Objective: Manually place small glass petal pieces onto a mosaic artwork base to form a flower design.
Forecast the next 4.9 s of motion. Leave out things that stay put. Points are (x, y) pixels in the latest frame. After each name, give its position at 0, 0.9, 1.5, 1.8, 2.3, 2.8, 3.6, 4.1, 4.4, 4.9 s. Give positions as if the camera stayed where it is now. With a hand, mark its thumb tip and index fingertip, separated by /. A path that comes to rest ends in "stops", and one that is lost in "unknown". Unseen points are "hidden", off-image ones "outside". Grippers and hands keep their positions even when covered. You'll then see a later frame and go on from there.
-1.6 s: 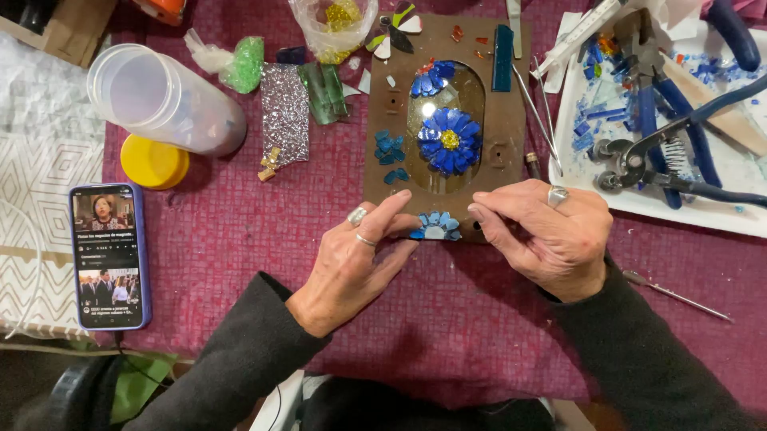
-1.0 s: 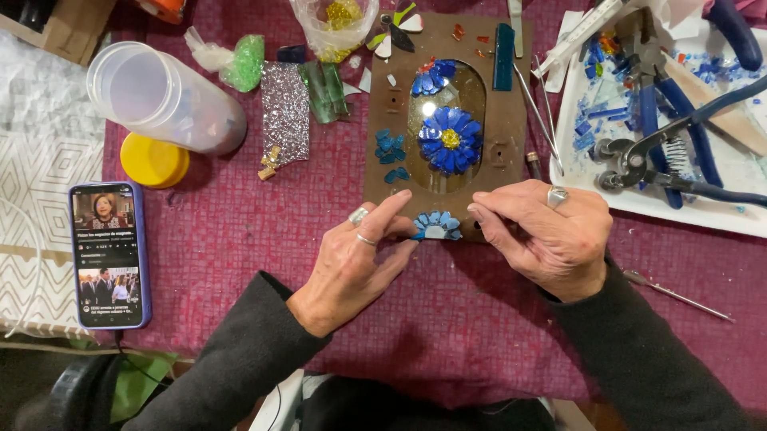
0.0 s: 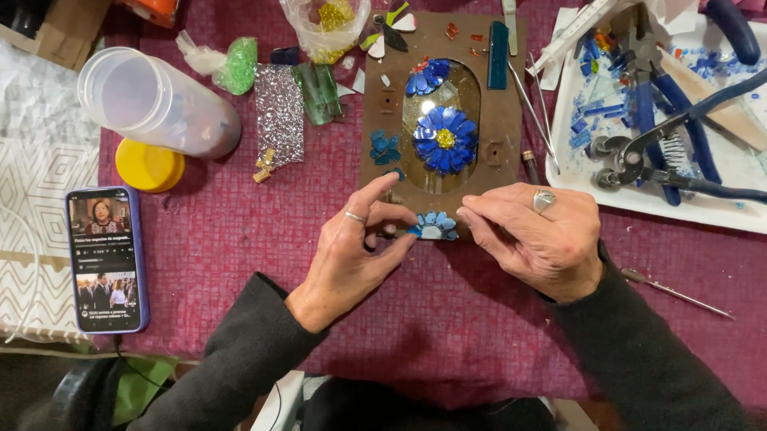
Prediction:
left hand: (410, 241)/(391, 172) (392, 218)/(370, 162) (405, 238)/(388, 176) (407, 238)/(394, 181) (407, 231)/(383, 173) (403, 236)/(388, 179) stops
right hand: (463, 210)/(472, 199) (459, 237)/(461, 230) (449, 263)/(421, 243) (451, 256)/(426, 234) (456, 258)/(428, 231) (461, 244)/(449, 227) (454, 248)/(435, 228) (461, 256)/(431, 232) (459, 257)/(429, 230) (450, 249)/(451, 244)

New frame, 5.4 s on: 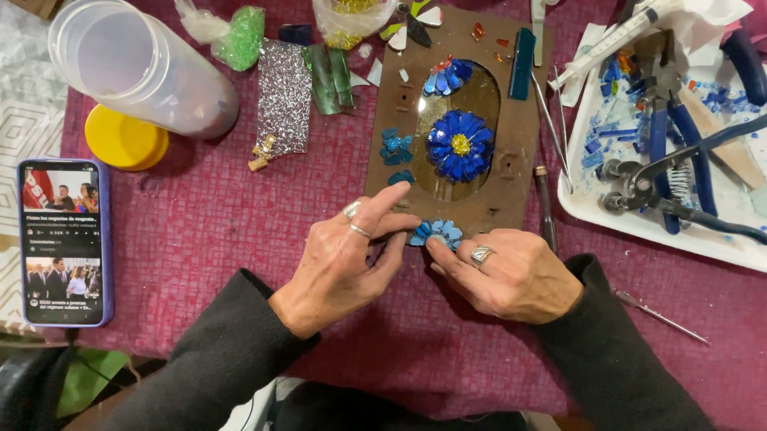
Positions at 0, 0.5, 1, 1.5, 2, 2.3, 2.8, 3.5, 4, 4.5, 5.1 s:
teal glass petal: hidden hidden hidden hidden hidden hidden hidden (394, 237) (413, 233) (414, 233) (411, 242)
left hand: (402, 233)/(403, 181) (401, 233)/(407, 193) (399, 230)/(405, 183) (383, 185)/(383, 143) (368, 155)/(370, 109) (361, 139)/(396, 66) (383, 144)/(398, 79) (385, 244)/(390, 208) (404, 249)/(405, 210) (405, 246)/(414, 210) (408, 251)/(405, 214)
right hand: (445, 265)/(431, 242) (444, 264)/(433, 241) (445, 265)/(434, 248) (475, 240)/(473, 229) (491, 222)/(494, 214) (489, 222)/(491, 210) (484, 221)/(489, 208) (477, 219)/(480, 206) (473, 223)/(474, 210) (471, 223)/(473, 210) (444, 270)/(428, 256)

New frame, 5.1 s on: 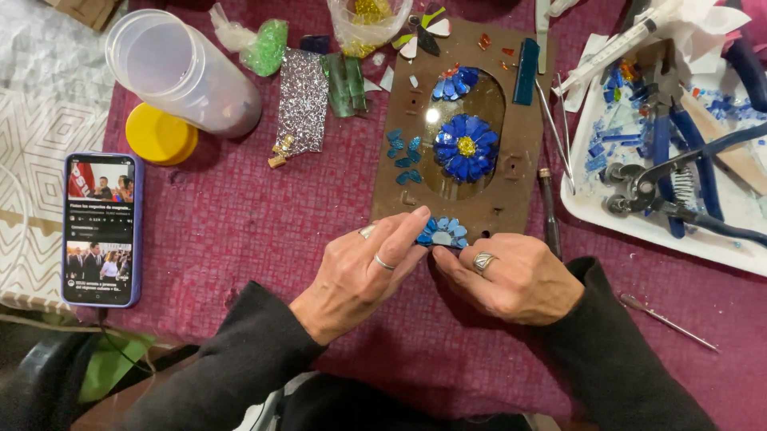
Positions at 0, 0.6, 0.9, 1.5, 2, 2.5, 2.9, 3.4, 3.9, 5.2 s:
left hand: (422, 247)/(419, 207) (415, 245)/(412, 205) (416, 246)/(414, 208) (381, 250)/(386, 180) (381, 249)/(384, 181) (381, 247)/(386, 181) (379, 247)/(387, 183) (360, 209)/(337, 150) (401, 188)/(398, 130) (362, 143)/(374, 90)
right hand: (456, 268)/(441, 253) (457, 264)/(434, 242) (456, 266)/(433, 244) (454, 260)/(433, 232) (456, 260)/(434, 236) (455, 258)/(434, 235) (454, 259)/(432, 235) (495, 240)/(489, 231) (514, 213)/(512, 203) (506, 216)/(501, 206)

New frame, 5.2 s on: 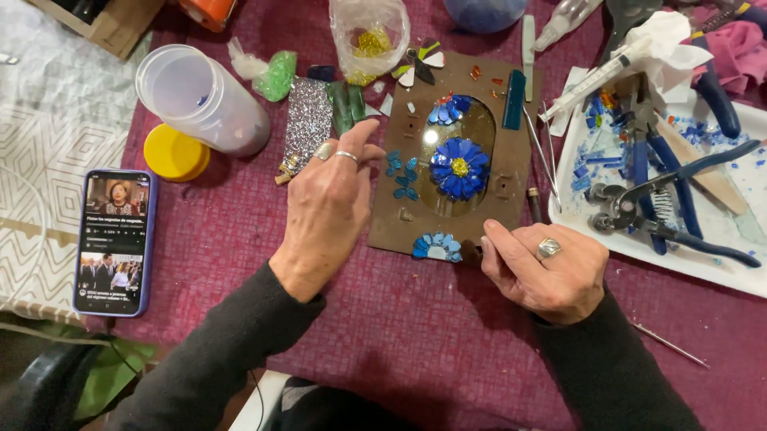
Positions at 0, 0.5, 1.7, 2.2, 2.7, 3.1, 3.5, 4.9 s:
teal glass petal: hidden hidden (390, 156) (480, 228) (476, 236) (467, 237) (459, 239) (432, 240)
left hand: (362, 166)/(371, 121) (371, 153)/(410, 93) (385, 137)/(369, 98) (469, 225)/(485, 185) (466, 236)/(477, 188) (455, 233)/(466, 183) (454, 230)/(464, 189) (399, 178)/(415, 141)
right hand: (494, 234)/(488, 224) (492, 234)/(490, 222) (494, 237)/(492, 224) (490, 247)/(495, 215) (491, 248)/(487, 237) (474, 244)/(484, 232) (470, 249)/(477, 237) (471, 240)/(474, 229)

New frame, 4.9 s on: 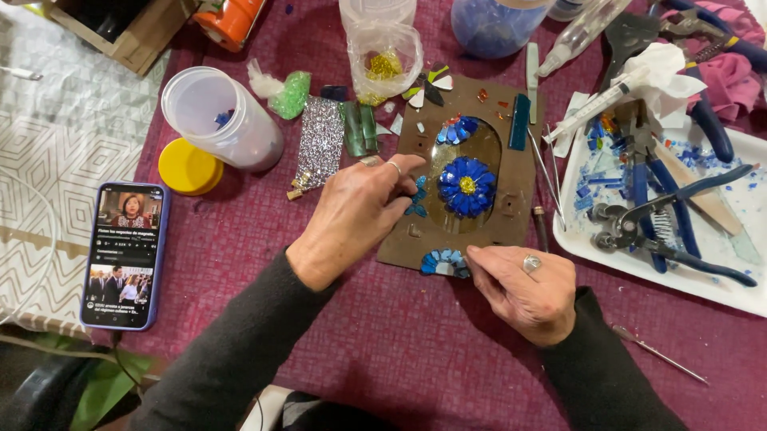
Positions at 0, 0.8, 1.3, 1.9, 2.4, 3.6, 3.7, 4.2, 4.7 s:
left hand: (403, 197)/(420, 162) (404, 212)/(440, 170) (416, 220)/(439, 181) (439, 242)/(453, 212) (434, 243)/(450, 211) (421, 235)/(451, 200) (421, 237)/(452, 201) (399, 185)/(418, 147) (397, 199)/(416, 158)
right hand: (472, 256)/(476, 247) (475, 260)/(474, 250) (474, 259)/(473, 248) (469, 263)/(469, 250) (466, 268)/(461, 252) (465, 280)/(475, 279) (466, 282)/(474, 280) (490, 258)/(500, 269) (535, 219)/(547, 226)

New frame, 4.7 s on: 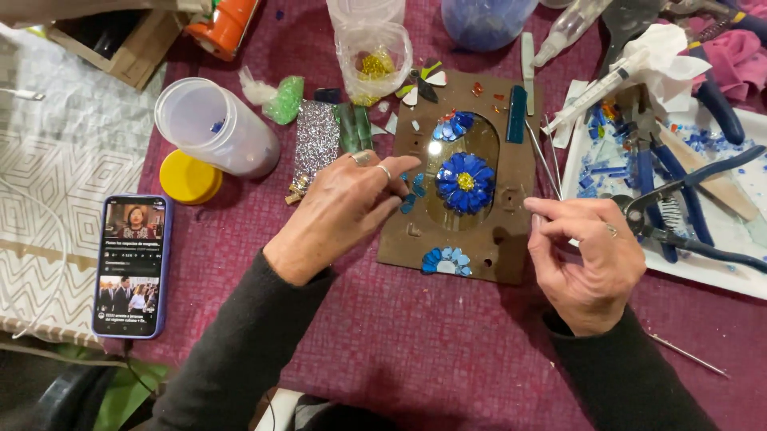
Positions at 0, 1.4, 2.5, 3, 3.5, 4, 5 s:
teal glass petal: (406, 206) (460, 237) (471, 249) (458, 260) stops
left hand: (397, 202)/(413, 161) (450, 243)/(458, 229) (455, 251)/(469, 244) (415, 206)/(426, 185) (420, 221)/(440, 201) (423, 242)/(459, 198) (416, 246)/(461, 199)
right hand: (538, 217)/(550, 224) (494, 257)/(500, 253) (487, 260)/(483, 249) (469, 264)/(462, 250) (473, 256)/(469, 236) (474, 274)/(490, 267) (471, 286)/(478, 278)

